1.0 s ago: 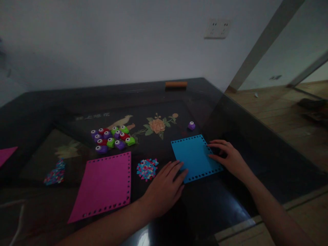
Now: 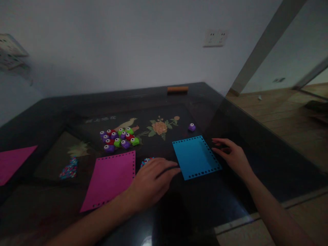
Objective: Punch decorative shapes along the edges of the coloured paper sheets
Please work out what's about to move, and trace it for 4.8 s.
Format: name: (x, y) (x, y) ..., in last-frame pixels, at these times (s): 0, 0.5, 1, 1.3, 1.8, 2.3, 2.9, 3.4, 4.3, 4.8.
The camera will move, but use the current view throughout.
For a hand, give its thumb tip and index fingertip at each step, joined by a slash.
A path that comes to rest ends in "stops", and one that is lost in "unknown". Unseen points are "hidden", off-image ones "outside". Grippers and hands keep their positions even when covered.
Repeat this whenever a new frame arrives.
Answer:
pink paper sheet with punched edges: (111, 178) (111, 178) (111, 178) (111, 178) (111, 178) (113, 176) (112, 175) (108, 172) (111, 149) (111, 146)
left hand: (166, 177)/(177, 171) (102, 157)/(108, 152) (105, 163)/(108, 157) (106, 171)/(107, 156) (106, 170)/(107, 156) (106, 169)/(105, 159) (105, 165)/(103, 160) (99, 158)/(99, 154) (107, 164)/(104, 181) (106, 162)/(104, 178)
right hand: (213, 147)/(212, 141) (213, 145)/(213, 140) (168, 149)/(165, 148) (127, 163)/(130, 152) (129, 163)/(131, 151) (129, 163)/(130, 151) (130, 160)/(129, 152) (127, 153)/(129, 151) (128, 135)/(131, 135) (126, 153)/(129, 151)

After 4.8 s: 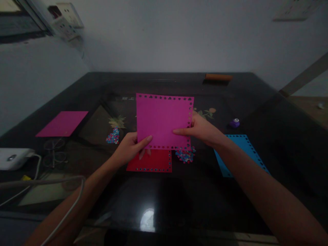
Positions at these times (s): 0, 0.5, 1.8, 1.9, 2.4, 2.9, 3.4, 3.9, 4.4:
pink paper sheet with punched edges: (164, 122) hidden (207, 131) (207, 131) (207, 131) (219, 124) (224, 122) (234, 117) (233, 118)
small green craft punch: (170, 125) (170, 125) (170, 125) (170, 125) (171, 123) (181, 127) (186, 132) (192, 134) (192, 134)
left hand: (152, 137)/(149, 151) (159, 142)/(155, 153) (171, 121)/(170, 118) (172, 124)/(170, 120) (173, 126)/(171, 122) (189, 135)/(187, 125) (189, 130)/(189, 124) (196, 140)/(194, 132) (197, 141)/(193, 134)

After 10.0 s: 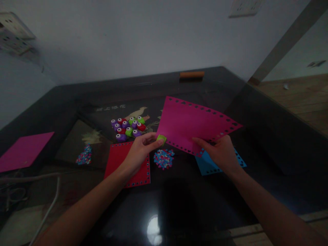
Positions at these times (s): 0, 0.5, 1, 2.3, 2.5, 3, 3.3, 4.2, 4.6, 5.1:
pink paper sheet with punched edges: (193, 125) (193, 125) (193, 124) (193, 142) (196, 140) (203, 135) (205, 134) (210, 133) (210, 133) (206, 133)
small green craft punch: (161, 139) (161, 140) (161, 139) (161, 161) (160, 161) (158, 160) (157, 160) (160, 157) (158, 157) (156, 156)
left hand: (165, 140)/(166, 137) (165, 141)/(165, 137) (165, 141)/(166, 136) (166, 166)/(165, 158) (165, 166)/(164, 157) (161, 168)/(164, 155) (157, 166)/(163, 153) (158, 161)/(167, 152) (156, 162)/(166, 153) (166, 153)/(167, 153)
right hand: (193, 137)/(193, 134) (193, 137)/(193, 134) (193, 138)/(193, 132) (194, 154)/(193, 150) (195, 153)/(195, 147) (199, 149)/(201, 147) (200, 149)/(201, 146) (205, 146)/(205, 142) (204, 145)/(205, 143) (205, 146)/(205, 145)

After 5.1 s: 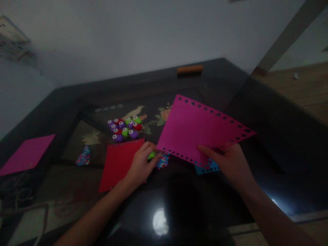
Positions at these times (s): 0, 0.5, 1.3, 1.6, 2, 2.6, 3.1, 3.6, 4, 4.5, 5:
pink paper sheet with punched edges: (200, 133) (201, 131) (206, 126) (232, 130) (221, 145) (216, 149) (219, 145) (218, 140) (213, 146) stops
small green craft punch: (151, 156) (149, 154) (153, 156) (159, 146) (183, 114) (198, 108) stops
left hand: (161, 153)/(162, 153) (157, 152)/(159, 152) (159, 158)/(160, 154) (168, 149)/(167, 147) (186, 118)/(186, 114) (202, 108)/(199, 103) (186, 128)/(191, 121) (189, 166)/(194, 160) (187, 167)/(196, 155) stops
right hand: (198, 146)/(199, 145) (199, 145)/(200, 144) (216, 134)/(214, 129) (243, 132)/(242, 131) (233, 140)/(232, 138) (229, 140)/(226, 141) (231, 137)/(228, 135) (227, 134)/(228, 130) (221, 139)/(222, 134) (218, 141)/(220, 136) (218, 141)/(219, 138)

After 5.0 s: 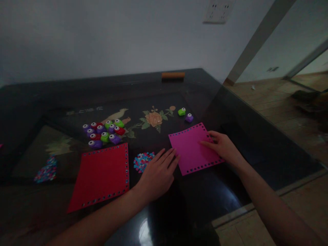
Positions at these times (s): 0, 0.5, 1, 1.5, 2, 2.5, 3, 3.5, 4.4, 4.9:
left hand: (171, 172)/(181, 158) (171, 172)/(181, 157) (171, 172)/(180, 158) (170, 172)/(181, 158) (170, 172)/(181, 158) (170, 172)/(181, 158) (170, 171)/(180, 158) (170, 171)/(180, 158) (172, 171)/(182, 158) (96, 151)/(107, 145)
right hand: (200, 142)/(200, 139) (200, 142)/(200, 138) (200, 142)/(201, 135) (202, 141)/(203, 131) (203, 141)/(202, 133) (202, 141)/(202, 137) (203, 142)/(202, 139) (205, 140)/(203, 138) (203, 140)/(202, 138) (204, 136)/(204, 136)

